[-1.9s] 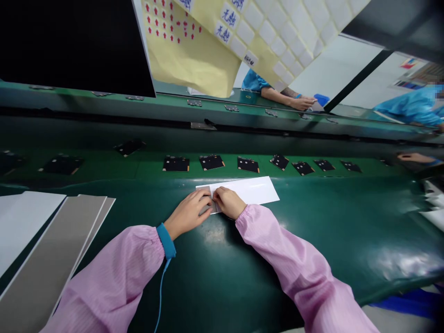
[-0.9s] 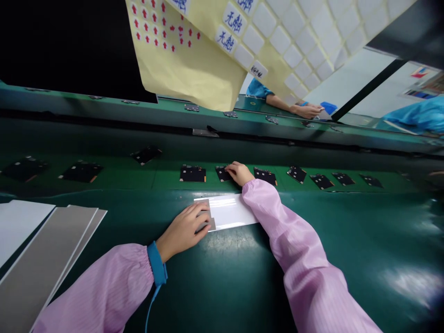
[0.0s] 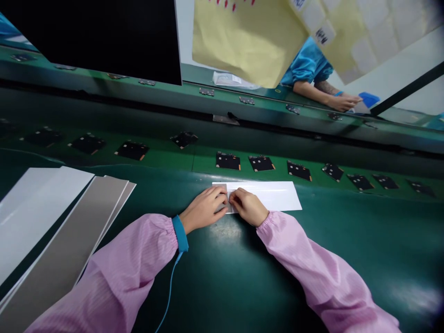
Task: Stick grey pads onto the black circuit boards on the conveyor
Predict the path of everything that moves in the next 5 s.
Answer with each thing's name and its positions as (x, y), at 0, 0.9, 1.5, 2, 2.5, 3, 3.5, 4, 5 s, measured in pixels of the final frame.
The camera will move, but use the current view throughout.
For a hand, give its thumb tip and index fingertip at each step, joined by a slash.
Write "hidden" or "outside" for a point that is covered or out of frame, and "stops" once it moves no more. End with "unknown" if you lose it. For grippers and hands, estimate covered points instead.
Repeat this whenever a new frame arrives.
black circuit board: (184, 140) (184, 140) (212, 141) (221, 163) (311, 173) stops
small grey pad: (230, 201) (241, 159) hidden hidden hidden hidden hidden hidden hidden
small grey pad: hidden hidden hidden (230, 205) (230, 203) (233, 158) (238, 159) (246, 159) hidden
left hand: (227, 208)/(227, 206) (227, 208)/(228, 207) (219, 154)/(212, 144) (218, 169)/(217, 163) (228, 211)/(228, 208) (226, 211)/(227, 209) (225, 211)/(227, 209) (227, 211)/(227, 207) (228, 210)/(231, 208)
right hand: (234, 201)/(232, 204) (242, 159)/(241, 160) (253, 177)/(244, 171) (232, 203)/(232, 206) (234, 203)/(232, 207) (234, 156)/(233, 159) (239, 158)/(239, 159) (250, 165)/(245, 163) (237, 216)/(232, 216)

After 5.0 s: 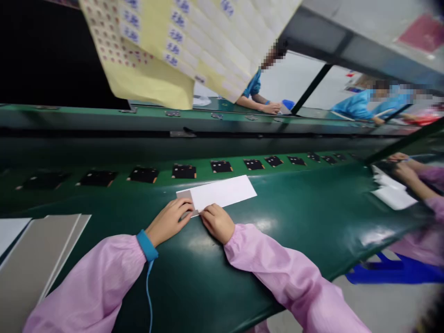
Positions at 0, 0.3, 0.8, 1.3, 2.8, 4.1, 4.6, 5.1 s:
small grey pad: (198, 213) (196, 210) (196, 209) (202, 167) hidden hidden hidden hidden
small grey pad: hidden hidden hidden hidden (195, 212) (211, 165) hidden hidden
left hand: (191, 213)/(195, 210) (190, 214)/(193, 212) (188, 215)/(197, 215) (186, 216)/(197, 215) (184, 214)/(193, 214) (184, 214)/(192, 215) (183, 214)/(188, 208) (182, 214)/(187, 203)
right hand: (201, 216)/(199, 218) (200, 212)/(197, 211) (197, 208)/(197, 211) (205, 168)/(203, 170) (197, 210)/(197, 212) (212, 166)/(211, 165) (207, 177)/(202, 177) (189, 189)/(188, 191)

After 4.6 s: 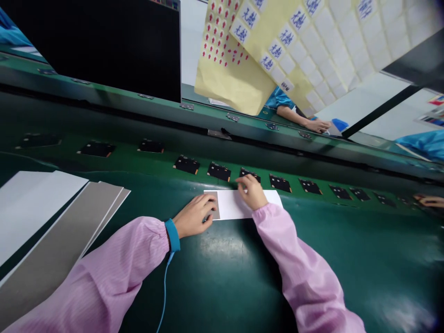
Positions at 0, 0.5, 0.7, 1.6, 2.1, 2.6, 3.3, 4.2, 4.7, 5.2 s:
small grey pad: hidden (216, 191) (216, 191) (241, 172) hidden hidden hidden hidden hidden hidden
small grey pad: hidden hidden hidden hidden (219, 191) (222, 185) (236, 170) hidden hidden hidden
right hand: (239, 184)/(234, 183) (219, 191)/(217, 193) (219, 190)/(218, 193) (243, 173)/(241, 172) (220, 194)/(218, 193) (225, 181)/(224, 183) (237, 169)/(237, 167) (207, 176)/(210, 168) (220, 196)/(218, 196) (222, 185)/(221, 187)

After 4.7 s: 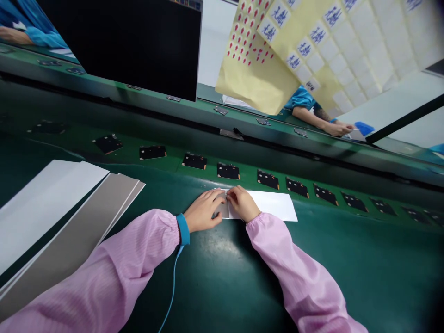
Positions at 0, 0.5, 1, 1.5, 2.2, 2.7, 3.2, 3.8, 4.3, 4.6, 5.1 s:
small grey pad: (227, 195) (230, 189) (242, 172) (249, 175) hidden hidden hidden hidden hidden hidden hidden
small grey pad: hidden hidden hidden hidden (227, 196) (234, 178) (242, 169) (250, 171) hidden hidden hidden
small grey pad: hidden hidden hidden hidden hidden hidden hidden hidden (227, 200) (229, 196) (232, 168)
right hand: (231, 195)/(228, 196) (233, 185)/(232, 187) (243, 172)/(243, 173) (254, 181)/(246, 176) (231, 196)/(229, 198) (237, 176)/(235, 178) (244, 169)/(242, 170) (256, 178)/(249, 171) (230, 199)/(229, 201) (232, 193)/(231, 196) (233, 167)/(232, 169)

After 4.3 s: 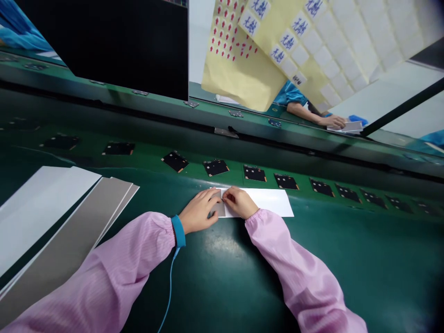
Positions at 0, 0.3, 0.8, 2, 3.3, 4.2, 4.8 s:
small grey pad: (223, 199) (224, 195) (227, 166) hidden hidden hidden hidden
small grey pad: hidden hidden hidden hidden (233, 175) (242, 170) hidden
right hand: (225, 198)/(224, 200) (228, 192)/(226, 195) (228, 166)/(227, 168) (250, 178)/(242, 178) (234, 175)/(233, 177) (243, 170)/(242, 169) (232, 201)/(226, 200)

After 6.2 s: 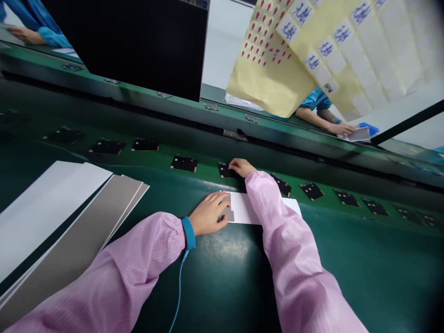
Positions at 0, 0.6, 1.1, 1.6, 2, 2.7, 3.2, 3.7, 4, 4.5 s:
small grey pad: (230, 167) (238, 168) (244, 171) hidden hidden hidden hidden hidden hidden hidden
small grey pad: hidden hidden hidden (233, 210) (232, 212) (232, 170) (234, 172) (241, 175) hidden hidden
right hand: (230, 167)/(229, 169) (240, 169)/(237, 167) (250, 176)/(243, 171) (237, 212)/(233, 210) (234, 210)/(234, 212) (232, 169)/(233, 171) (234, 172)/(235, 173) (246, 179)/(239, 177) (252, 186)/(244, 180) (236, 215)/(234, 215)

